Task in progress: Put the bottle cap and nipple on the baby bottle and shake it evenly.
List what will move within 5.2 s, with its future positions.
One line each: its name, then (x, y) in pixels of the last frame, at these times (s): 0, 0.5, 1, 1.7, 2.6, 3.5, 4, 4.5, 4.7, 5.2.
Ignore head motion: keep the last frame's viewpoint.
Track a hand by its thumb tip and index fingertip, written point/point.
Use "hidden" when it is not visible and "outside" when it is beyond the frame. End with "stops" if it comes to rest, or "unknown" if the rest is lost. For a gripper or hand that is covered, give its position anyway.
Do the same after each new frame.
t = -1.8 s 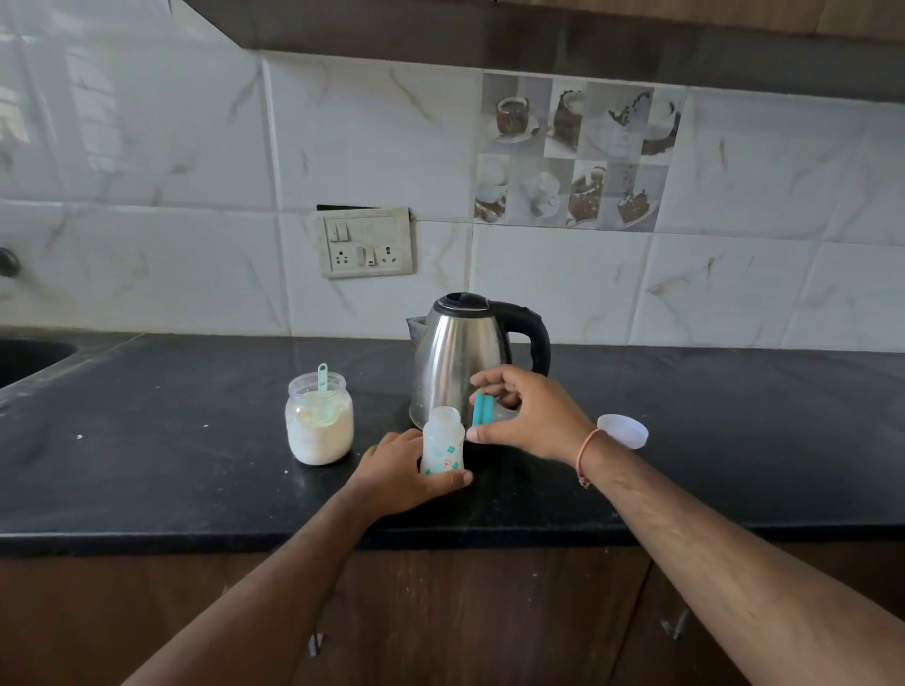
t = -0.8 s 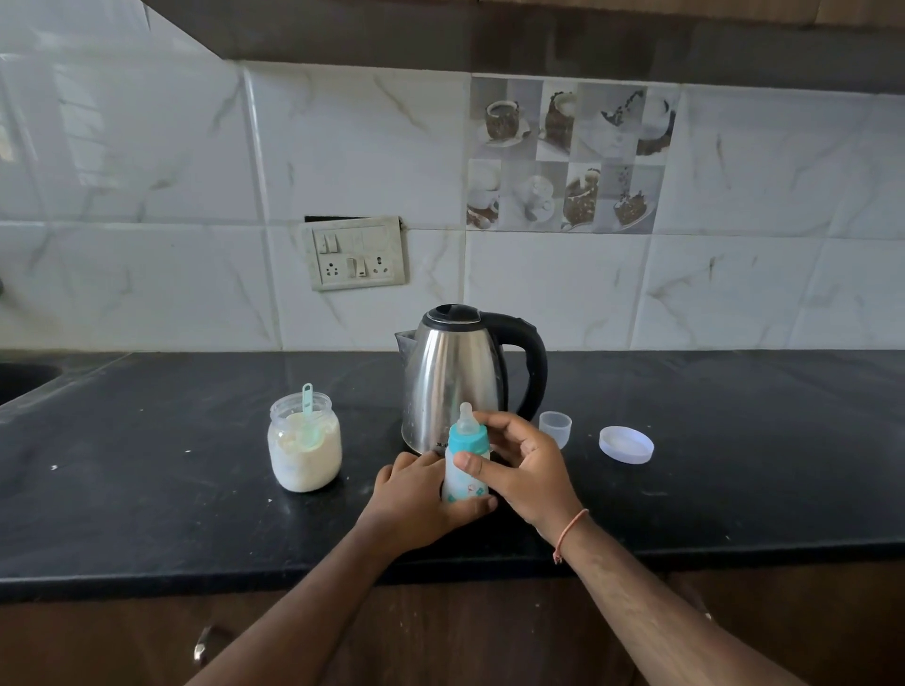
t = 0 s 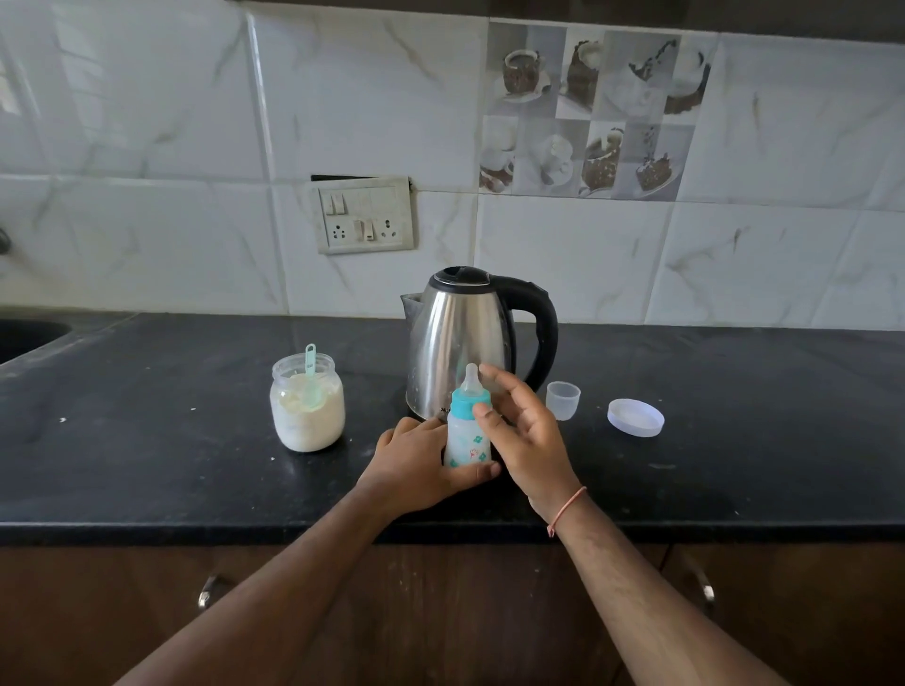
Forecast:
left hand: (495, 462)/(473, 444) (494, 461)/(470, 442) (494, 460)/(473, 436) (493, 461)/(469, 445) (493, 461)/(472, 439) (493, 460)/(471, 443) (491, 460)/(473, 443) (487, 451)/(465, 427) (495, 468)/(477, 441) (488, 456)/(470, 439)
right hand: (478, 404)/(482, 371) (476, 409)/(482, 380) (471, 410)/(484, 381) (479, 412)/(478, 380) (469, 413)/(482, 374) (468, 409)/(473, 379) (470, 409)/(477, 378) (466, 407)/(473, 380) (465, 412)/(468, 383) (458, 412)/(479, 380)

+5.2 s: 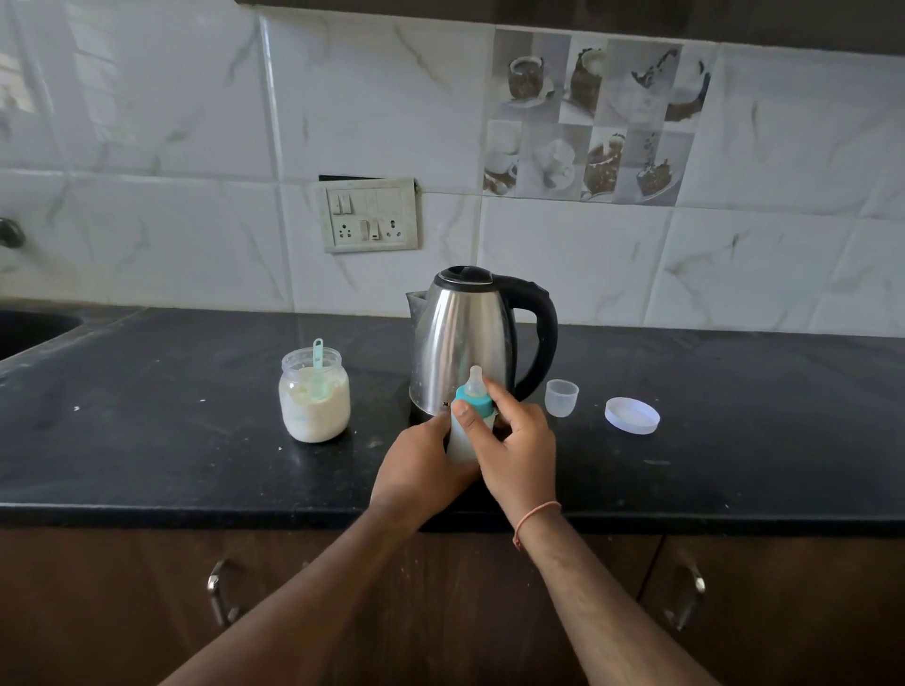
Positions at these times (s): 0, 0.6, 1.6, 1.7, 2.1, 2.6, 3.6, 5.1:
patterned baby bottle: (467, 437) (471, 435) (467, 438) (468, 437) (469, 436) (468, 437) (467, 436) (526, 403)
bottle nipple with teal ring: (474, 396) (474, 394) (471, 396) (472, 397) (473, 398) (471, 398) (470, 398) (568, 378)
clear plastic bottle cap: (561, 397) (561, 397) (526, 401) (515, 394) (483, 358) (469, 381) (471, 382) (582, 370)
left hand: (488, 448)/(471, 432) (493, 466)/(462, 411) (483, 462)/(460, 410) (484, 462)/(461, 410) (486, 463)/(462, 411) (486, 461)/(462, 413) (487, 462)/(462, 415) (464, 478)/(458, 411)
right hand: (460, 405)/(480, 375) (556, 404)/(583, 375) (509, 421)/(536, 383) (499, 415)/(515, 372) (477, 374)/(498, 330) (469, 398)/(470, 353) (466, 402)/(476, 359) (533, 386)/(606, 354)

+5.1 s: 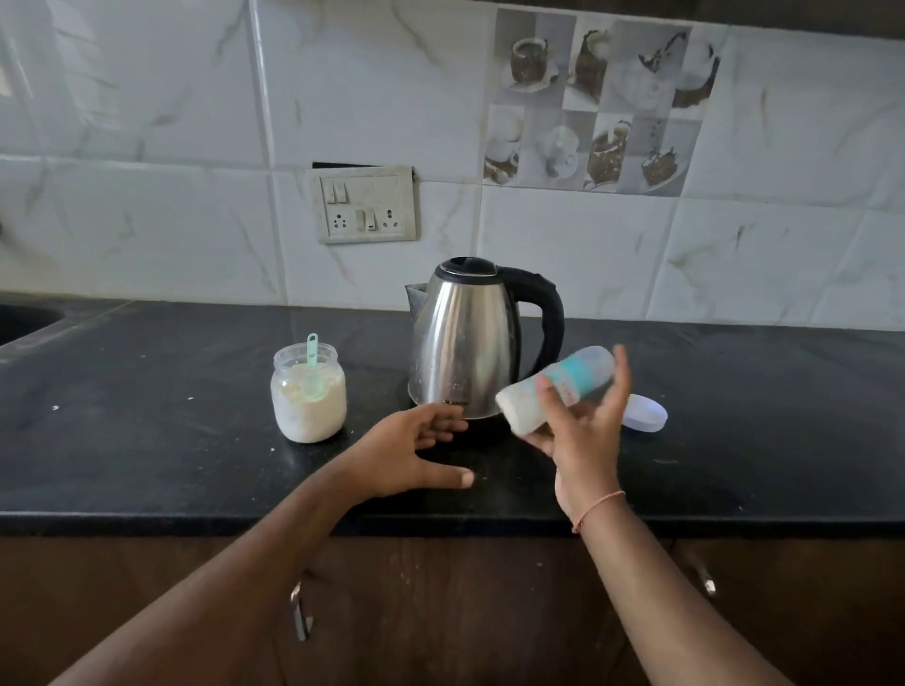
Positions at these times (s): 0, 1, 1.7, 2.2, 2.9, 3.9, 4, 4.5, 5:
patterned baby bottle: (533, 402) (500, 432) (535, 403) (566, 399) (545, 400) (498, 428) (562, 391) (523, 402) (490, 425)
bottle nipple with teal ring: (577, 375) (533, 391) (588, 394) (621, 406) (590, 389) (530, 387) (616, 397) (568, 383) (523, 387)
clear plastic bottle cap: (593, 366) (544, 379) (602, 393) (637, 410) (606, 386) (542, 376) (629, 400) (581, 379) (535, 376)
left hand: (468, 481)/(461, 410) (479, 470)/(470, 416) (467, 448)/(461, 412) stops
right hand: (540, 384)/(617, 350) (518, 389)/(568, 363) (550, 377)/(601, 375) (569, 377)/(620, 384) (560, 377)/(612, 373) (519, 387)/(563, 363) (574, 376)/(624, 380) (542, 377)/(584, 367) (509, 389)/(550, 362)

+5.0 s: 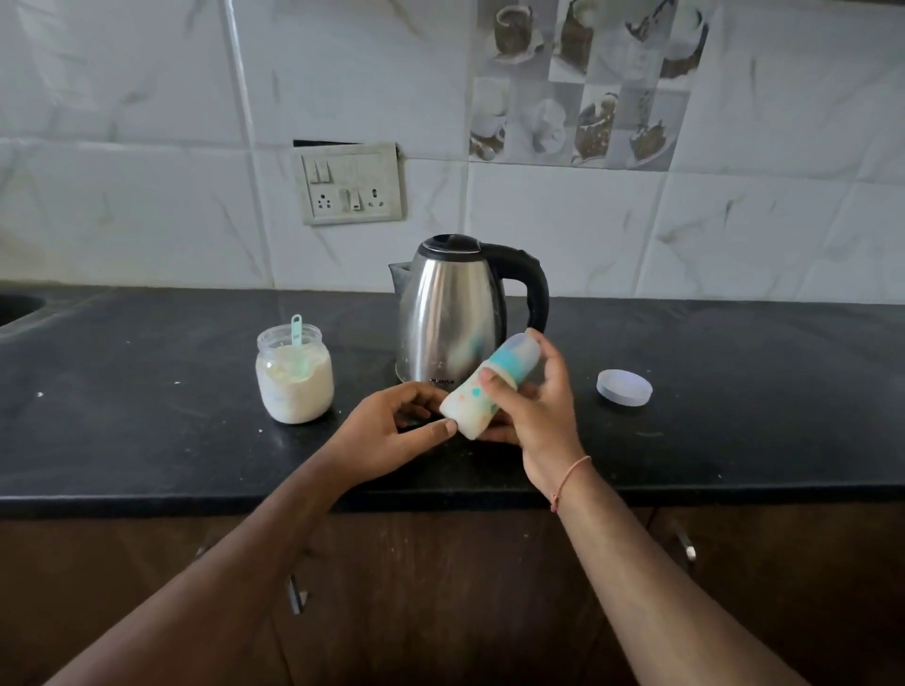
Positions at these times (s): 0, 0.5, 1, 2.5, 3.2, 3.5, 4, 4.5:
patterned baby bottle: (475, 402) (485, 400) (515, 375) (541, 364) (478, 406) stops
bottle nipple with teal ring: (508, 364) (522, 363) (565, 365) (591, 368) (511, 367) (517, 363) (507, 369) (514, 366)
clear plastic bottle cap: (519, 352) (533, 355) (579, 363) (604, 371) (523, 354) stops
right hand: (493, 365)/(535, 338) (510, 364)/(547, 343) (535, 352)/(577, 345) (558, 350)/(597, 350) (509, 359)/(543, 339) (506, 356)/(542, 337) (508, 358)/(538, 341) (516, 355)/(547, 342)

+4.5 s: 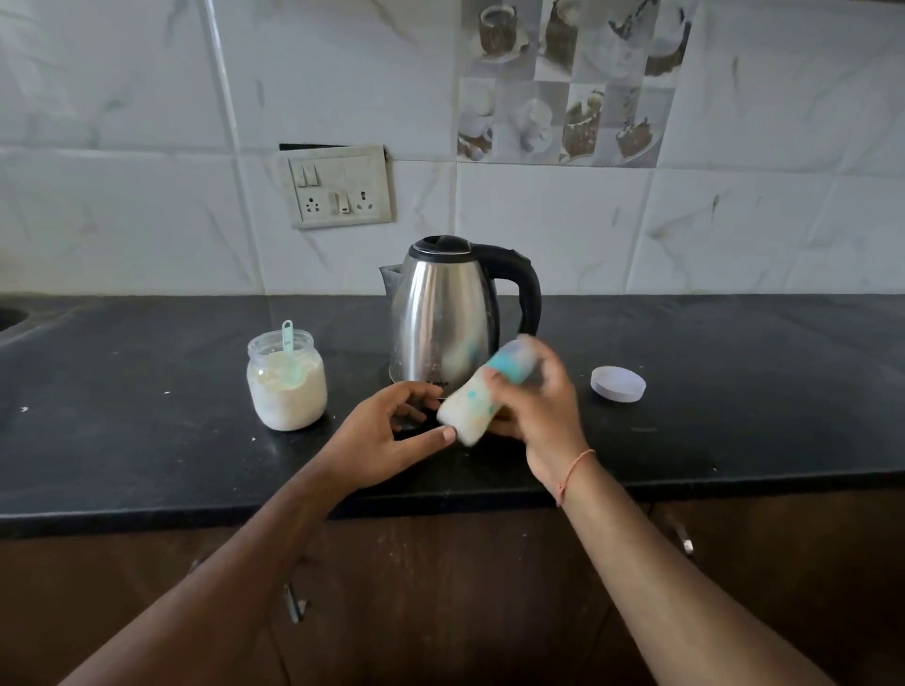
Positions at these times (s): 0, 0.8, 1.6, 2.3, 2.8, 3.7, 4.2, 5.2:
patterned baby bottle: (474, 406) (462, 397) (456, 399) (447, 394) (482, 391) (553, 367) (542, 369) (479, 389)
bottle nipple with teal ring: (508, 366) (501, 363) (496, 365) (480, 355) (520, 357) (603, 379) (592, 369) (518, 360)
clear plastic bottle cap: (518, 355) (513, 353) (509, 357) (492, 343) (532, 345) (619, 383) (606, 371) (533, 351)
left hand: (451, 434)/(442, 392) (451, 437)/(442, 389) (451, 436)/(440, 390) (438, 410)/(444, 407) (446, 423)/(439, 384) (456, 445)/(440, 387) (455, 444)/(438, 386) (449, 440)/(437, 385)
right hand: (510, 356)/(540, 341) (493, 352)/(526, 339) (469, 369)/(507, 340) (452, 388)/(485, 342) (489, 367)/(538, 334) (552, 350)/(601, 354) (547, 350)/(596, 353) (497, 356)/(543, 342)

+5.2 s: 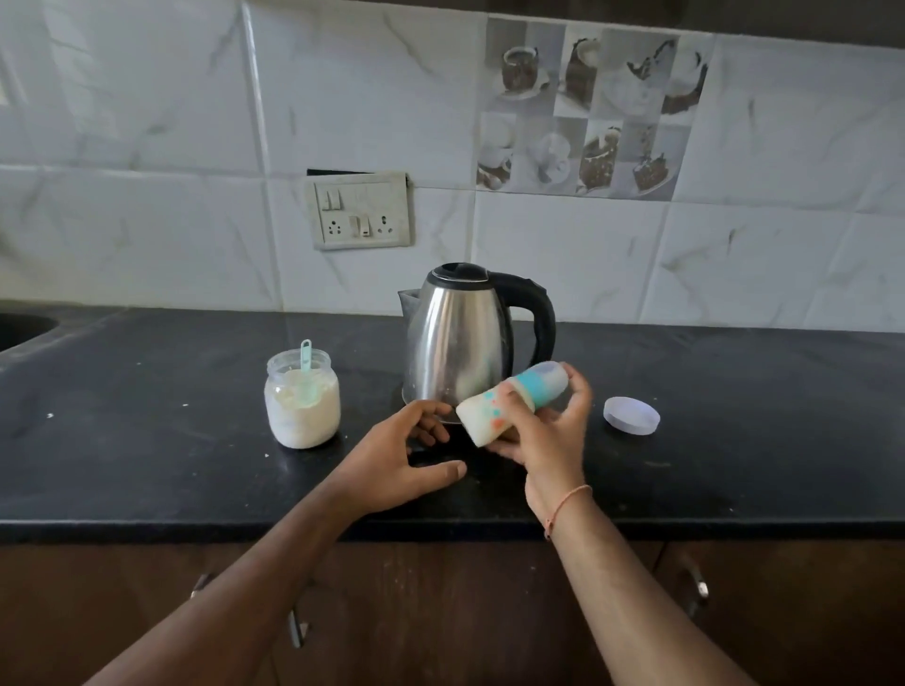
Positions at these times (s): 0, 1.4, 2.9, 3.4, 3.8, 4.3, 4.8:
patterned baby bottle: (492, 414) (558, 397) (542, 402) (529, 411) (505, 429) (506, 425) (480, 439)
bottle nipple with teal ring: (532, 388) (609, 408) (591, 394) (578, 392) (545, 396) (548, 395) (511, 400)
clear plastic bottle cap: (547, 379) (623, 413) (607, 392) (593, 389) (558, 389) (562, 388) (524, 387)
left hand: (460, 465)/(450, 409) (465, 474)/(453, 412) (466, 471)/(456, 450) (467, 473)/(457, 437) stops
right hand: (511, 383)/(557, 370) (563, 378)/(605, 385) (560, 380)/(598, 379) (551, 388)/(592, 378) (535, 390)/(571, 375) (531, 388)/(571, 373) (486, 408)/(528, 370)

